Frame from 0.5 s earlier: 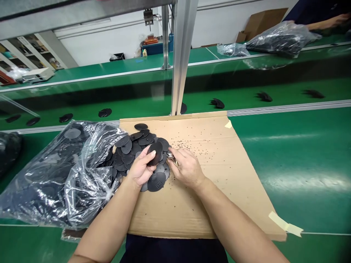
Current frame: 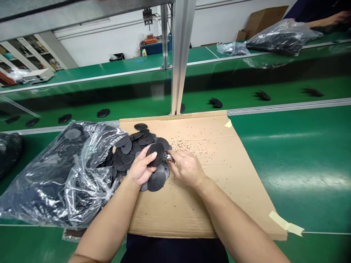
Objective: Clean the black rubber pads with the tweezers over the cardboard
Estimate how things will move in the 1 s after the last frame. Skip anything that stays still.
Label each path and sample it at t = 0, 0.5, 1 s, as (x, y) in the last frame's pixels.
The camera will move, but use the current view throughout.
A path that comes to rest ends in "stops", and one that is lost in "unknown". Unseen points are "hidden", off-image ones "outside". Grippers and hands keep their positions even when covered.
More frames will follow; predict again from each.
metal tweezers with yellowish grip: (171, 158) (172, 158) (177, 154)

